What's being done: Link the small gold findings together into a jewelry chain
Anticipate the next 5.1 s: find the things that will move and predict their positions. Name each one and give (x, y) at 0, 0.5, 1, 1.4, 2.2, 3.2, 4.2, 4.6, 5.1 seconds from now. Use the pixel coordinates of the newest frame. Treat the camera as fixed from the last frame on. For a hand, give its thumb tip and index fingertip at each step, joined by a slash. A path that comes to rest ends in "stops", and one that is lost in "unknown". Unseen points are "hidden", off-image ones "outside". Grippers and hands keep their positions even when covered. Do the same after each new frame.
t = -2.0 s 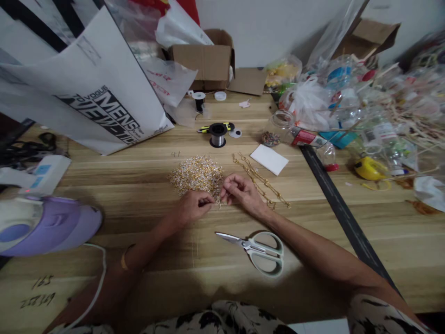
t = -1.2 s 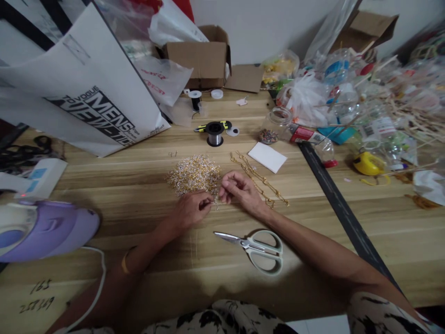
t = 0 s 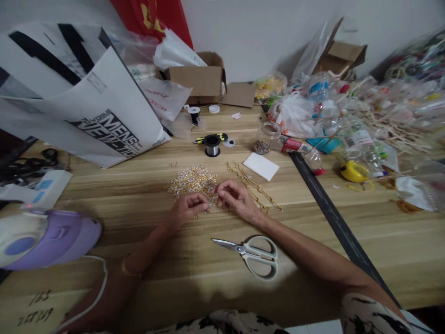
right hand: (220, 192)/(218, 194) (217, 198)/(217, 201) (218, 197)/(214, 198) (216, 201)/(214, 194) (211, 204)/(209, 202) (216, 203)/(217, 204) (216, 201)/(218, 203) (215, 198)/(216, 200) (216, 195)/(217, 196)

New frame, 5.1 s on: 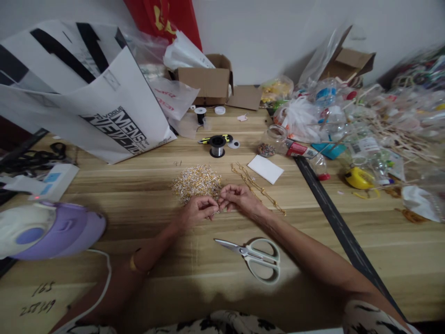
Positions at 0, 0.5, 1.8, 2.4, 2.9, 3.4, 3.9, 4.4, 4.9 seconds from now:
left hand: (221, 209)/(218, 212) (220, 209)/(219, 212) (217, 206)/(216, 209) (219, 209)/(215, 213) (220, 211)/(217, 213) (221, 210)/(216, 210) (220, 208)/(215, 210) (218, 207)/(215, 209) (213, 202)/(212, 202)
right hand: (222, 195)/(221, 196) (225, 189)/(226, 192) (220, 204)/(216, 200) (216, 207)/(215, 205) (219, 204)/(218, 208) stops

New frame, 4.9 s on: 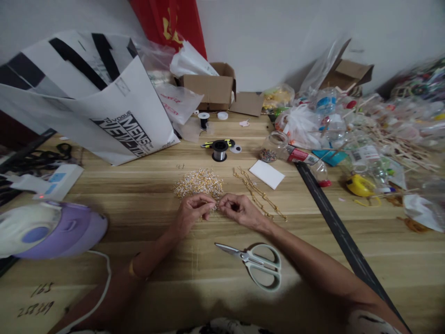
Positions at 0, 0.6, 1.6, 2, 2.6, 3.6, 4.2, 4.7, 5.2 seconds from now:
left hand: (215, 206)/(214, 206) (216, 207)/(214, 207) (219, 210)/(216, 210) (220, 211)/(215, 209) (222, 215)/(218, 215) (220, 215)/(217, 213) stops
right hand: (220, 210)/(221, 211) (220, 211)/(222, 213) (220, 211)/(221, 213) (221, 210)/(221, 212) (220, 213)/(218, 212) (221, 211)/(219, 212) (224, 206)/(221, 201) (219, 209)/(216, 210) (220, 209)/(218, 209)

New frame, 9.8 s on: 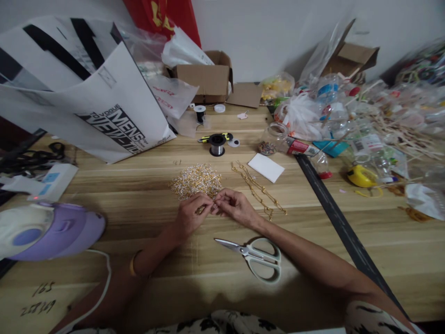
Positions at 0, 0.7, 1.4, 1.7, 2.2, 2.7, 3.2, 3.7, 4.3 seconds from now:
left hand: (212, 204)/(213, 208) (212, 209)/(216, 211) (213, 208)/(216, 211) (213, 207)/(216, 211) (212, 208)/(215, 210) (214, 205)/(215, 209) (216, 205)/(212, 204) (217, 205)/(212, 201) (217, 205)/(212, 196)

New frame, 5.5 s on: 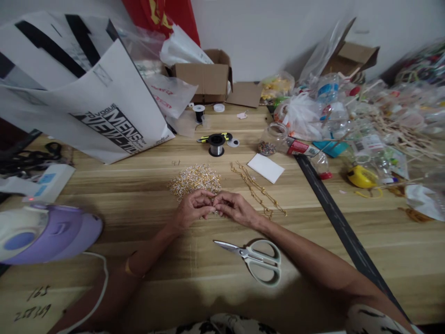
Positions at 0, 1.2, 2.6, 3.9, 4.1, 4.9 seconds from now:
left hand: (217, 209)/(215, 198) (214, 203)/(210, 206) (215, 208)/(212, 213) (219, 214)/(218, 214) (218, 215)/(217, 216) (216, 209)/(213, 214)
right hand: (215, 206)/(216, 210) (219, 197)/(214, 197) (217, 203)/(218, 204) (216, 207)/(216, 208) stops

